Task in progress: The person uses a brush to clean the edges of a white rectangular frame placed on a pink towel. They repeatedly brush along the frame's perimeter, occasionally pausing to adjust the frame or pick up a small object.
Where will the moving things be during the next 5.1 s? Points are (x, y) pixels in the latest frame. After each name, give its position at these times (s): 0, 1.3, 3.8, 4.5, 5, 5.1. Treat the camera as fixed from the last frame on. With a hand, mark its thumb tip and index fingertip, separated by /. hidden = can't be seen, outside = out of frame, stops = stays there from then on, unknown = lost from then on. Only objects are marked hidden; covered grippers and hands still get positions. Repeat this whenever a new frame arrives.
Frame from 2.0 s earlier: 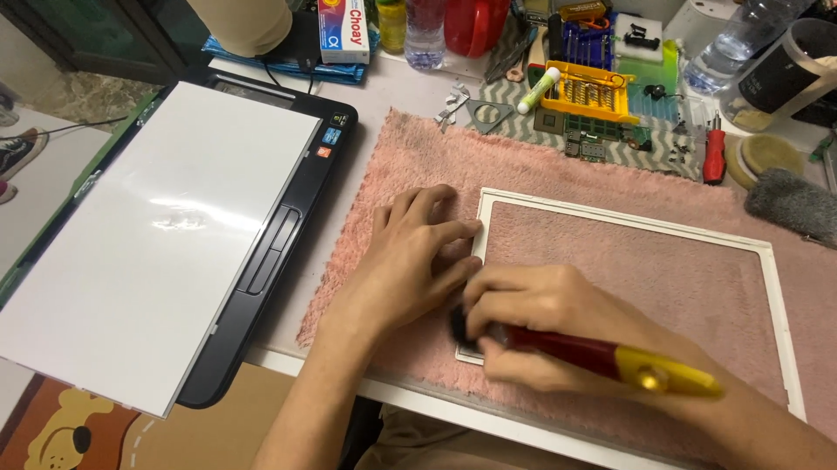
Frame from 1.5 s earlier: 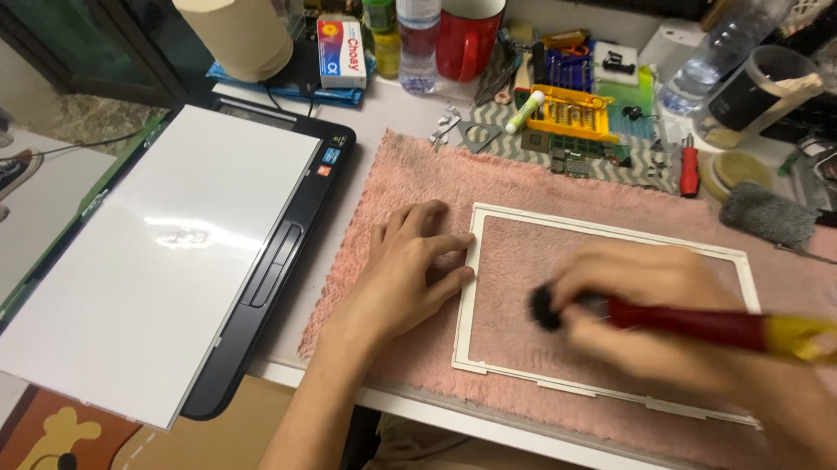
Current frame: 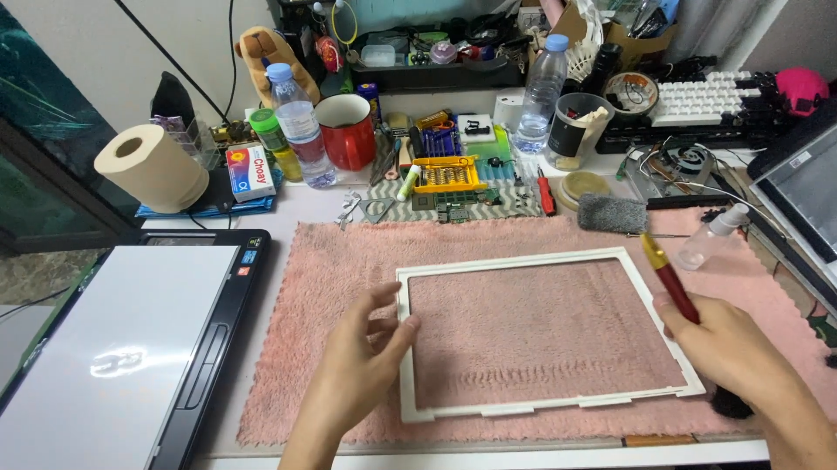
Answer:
red and gold brush: (685, 308) (665, 316) (645, 286) stops
white rectangular plastic frame: (536, 336) (500, 316) (484, 303) stops
small clear spray bottle: (709, 239) (709, 239) (629, 242) (659, 247) (763, 287) (772, 295)
left hand: (414, 321)/(402, 289) (360, 316)/(356, 283) (325, 307)/(317, 282) (329, 306)/(323, 285) unknown
right hand: (662, 297)/(667, 335) (616, 318)/(617, 288) (610, 247)/(602, 235) (682, 210)/(654, 204) (800, 233)/(754, 224) (808, 240)/(765, 230)

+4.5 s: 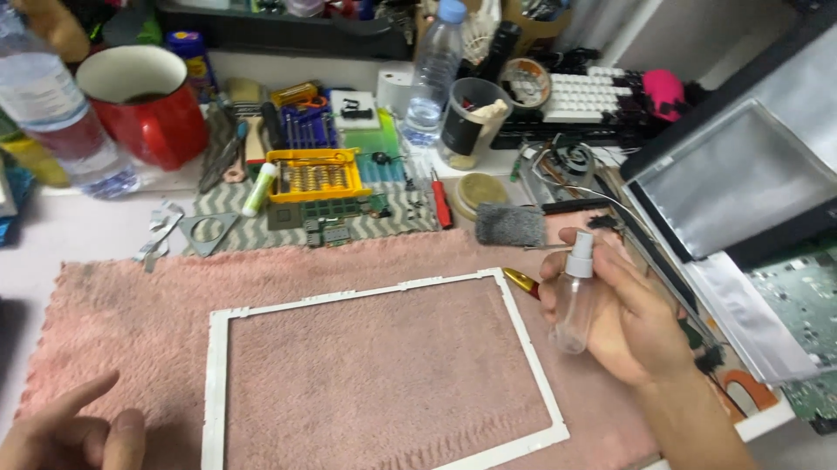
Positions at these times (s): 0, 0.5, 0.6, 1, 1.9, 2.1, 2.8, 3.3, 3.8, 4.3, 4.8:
small clear spray bottle: (575, 298) (681, 350) (689, 357) (632, 343) (524, 290) (524, 290) (533, 299) (593, 374) (599, 464) hidden hidden
right hand: (597, 250)/(568, 242) (708, 281)/(671, 275) (714, 288)/(680, 281) (647, 287)/(609, 262) (507, 282)/(496, 258) (510, 282)/(500, 266) (515, 290)/(503, 269) (573, 378)/(554, 342) (581, 465)/(557, 432) outside (213, 374)/(183, 349)

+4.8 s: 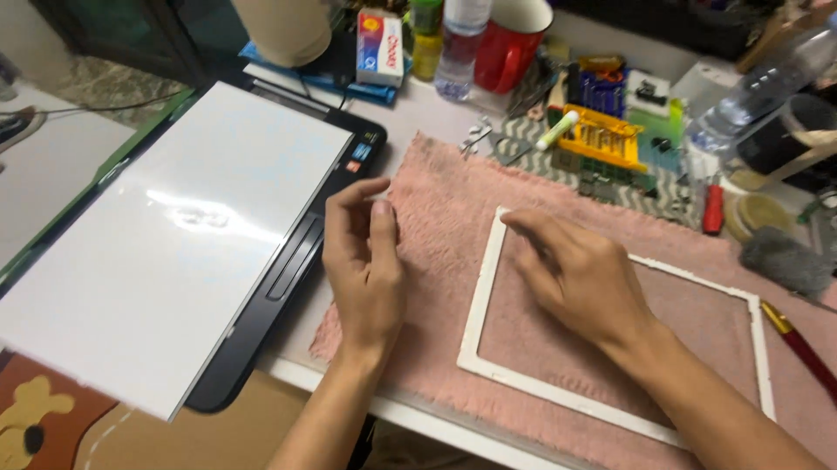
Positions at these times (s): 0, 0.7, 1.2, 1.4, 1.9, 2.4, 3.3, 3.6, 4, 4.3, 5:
red and gold brush: (813, 362) (813, 362) (813, 362) (813, 362) outside outside outside outside outside outside outside
white rectangular plastic frame: (617, 333) (617, 333) (617, 333) (617, 333) (625, 336) (632, 342) (627, 336) (618, 337) (615, 337) stops
small clear spray bottle: hidden (807, 209) (759, 239) stops
left hand: (383, 205)/(387, 185) (431, 219)/(431, 211) (412, 231)/(410, 231) (464, 249)/(458, 234) (501, 300)/(499, 269) (528, 377)/(499, 335) (607, 411)/(560, 392) (593, 409)/(543, 392) (586, 409)/(537, 392) (590, 411)/(538, 394) (585, 407)/(549, 403)
right hand: (518, 248)/(507, 220) (807, 181)/(799, 167) (795, 290)/(824, 275) (806, 404)/outside outside (818, 282)/(792, 293) (804, 295)/(777, 301) (802, 301)/(775, 305) (797, 323)/(769, 327) (798, 337)/(767, 339) (798, 378)/(806, 412)

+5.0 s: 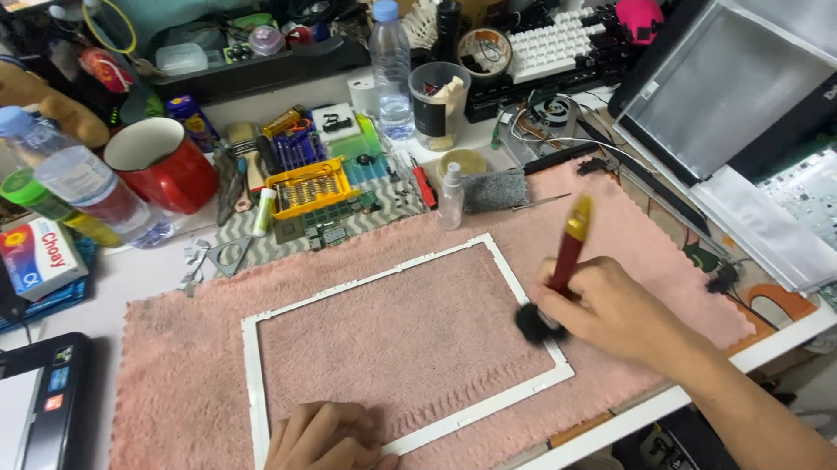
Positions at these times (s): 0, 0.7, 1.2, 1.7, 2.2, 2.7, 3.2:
red and gold brush: (562, 270) (634, 330) (632, 327) (493, 406) outside (230, 394) (236, 396)
left hand: (402, 449)/(375, 469) (402, 450)/(375, 464) outside/(262, 421) outside/(252, 412) outside/(222, 411) outside/(191, 385) outside/(189, 382)
right hand: (530, 289)/(550, 310) (584, 348)/(577, 358) (588, 358)/(569, 342) (441, 451)/(432, 443) outside (219, 469)/(228, 461) (219, 468)/(245, 465)

